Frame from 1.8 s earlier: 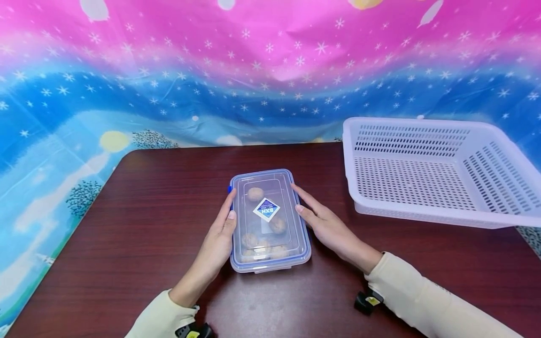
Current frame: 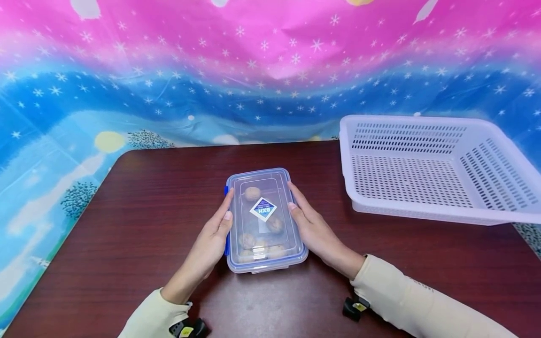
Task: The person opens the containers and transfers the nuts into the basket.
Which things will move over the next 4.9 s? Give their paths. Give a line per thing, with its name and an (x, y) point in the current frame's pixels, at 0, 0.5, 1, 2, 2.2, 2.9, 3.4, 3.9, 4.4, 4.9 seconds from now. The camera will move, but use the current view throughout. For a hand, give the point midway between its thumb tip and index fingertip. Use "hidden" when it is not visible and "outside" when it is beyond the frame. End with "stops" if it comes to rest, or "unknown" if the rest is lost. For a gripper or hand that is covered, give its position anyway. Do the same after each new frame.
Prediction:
clear plastic lid with blue seal: (265, 219) (265, 219) (265, 219) (265, 219) (265, 219) (266, 217) (265, 217) (265, 215) (266, 210) (265, 200)

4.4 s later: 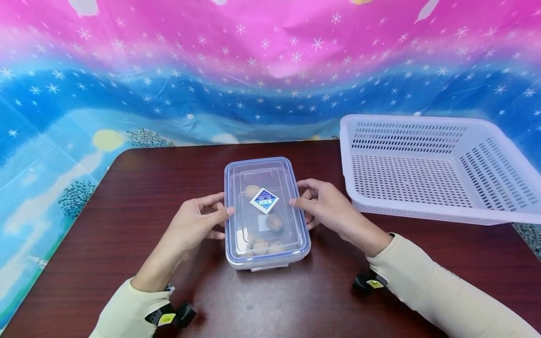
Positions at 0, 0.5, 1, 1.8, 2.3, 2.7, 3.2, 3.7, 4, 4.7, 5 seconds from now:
clear plastic lid with blue seal: (265, 209) (265, 200) (265, 191) (267, 177) (245, 188) (226, 189) (203, 189) (186, 191) (176, 193) (171, 202) (171, 204)
left hand: (233, 201) (229, 192) (230, 187) (221, 180) (204, 184) (187, 182) (169, 184) (149, 184) (147, 189) (144, 201) (143, 202)
right hand: (294, 195) (296, 194) (301, 185) (305, 177) (290, 182) (272, 181) (244, 181) (224, 176) (215, 176) (198, 191) (195, 196)

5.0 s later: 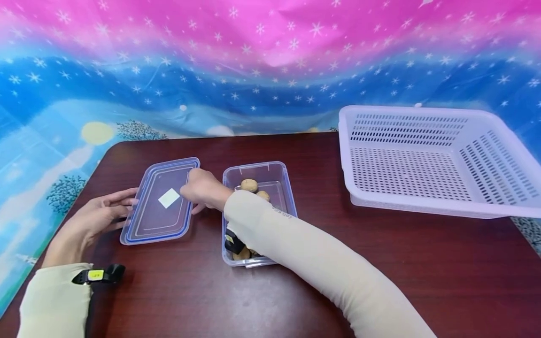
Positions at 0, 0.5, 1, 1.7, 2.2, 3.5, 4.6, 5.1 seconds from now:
brown walnut: (242, 235) (242, 235) (242, 235) (242, 235) (242, 235) (240, 234) (237, 231) (243, 219)
left hand: (135, 198) (136, 198) (129, 187) (179, 190) (228, 214) (243, 227) stops
right hand: (188, 192) (188, 199) (189, 190) (222, 183) (247, 203) (237, 229) (235, 234) (242, 219)

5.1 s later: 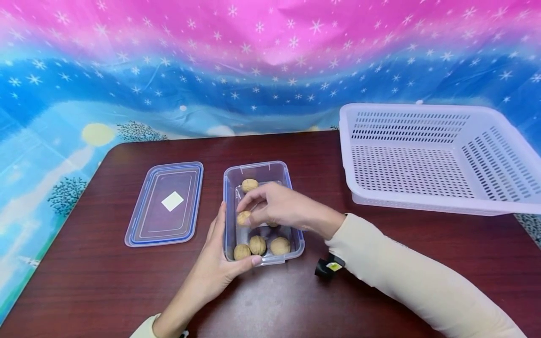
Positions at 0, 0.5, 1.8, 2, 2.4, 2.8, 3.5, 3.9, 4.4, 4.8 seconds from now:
brown walnut: (244, 219) (291, 166) (362, 139) (360, 145) (358, 147) stops
right hand: (243, 219) (290, 167) (364, 139) (362, 145) (361, 147) (362, 146) (378, 132) (366, 132) (317, 178) (290, 207)

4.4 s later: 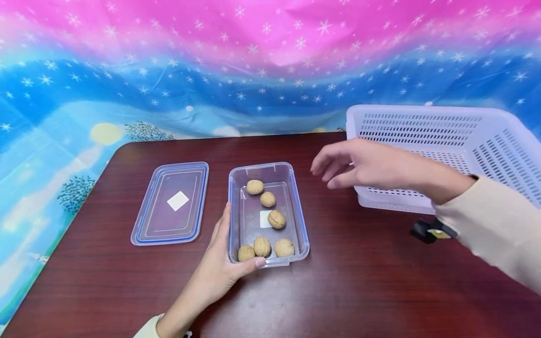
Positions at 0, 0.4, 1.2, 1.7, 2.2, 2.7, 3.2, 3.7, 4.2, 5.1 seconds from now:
tan walnut: (262, 247) (262, 247) (262, 247) (262, 247) (262, 248) (261, 231) (272, 208) (284, 194) (297, 183) (373, 123)
right hand: (323, 180) (295, 209) (263, 235) (259, 242) (258, 247) (258, 231) (268, 207) (284, 196) (299, 184) (375, 117)

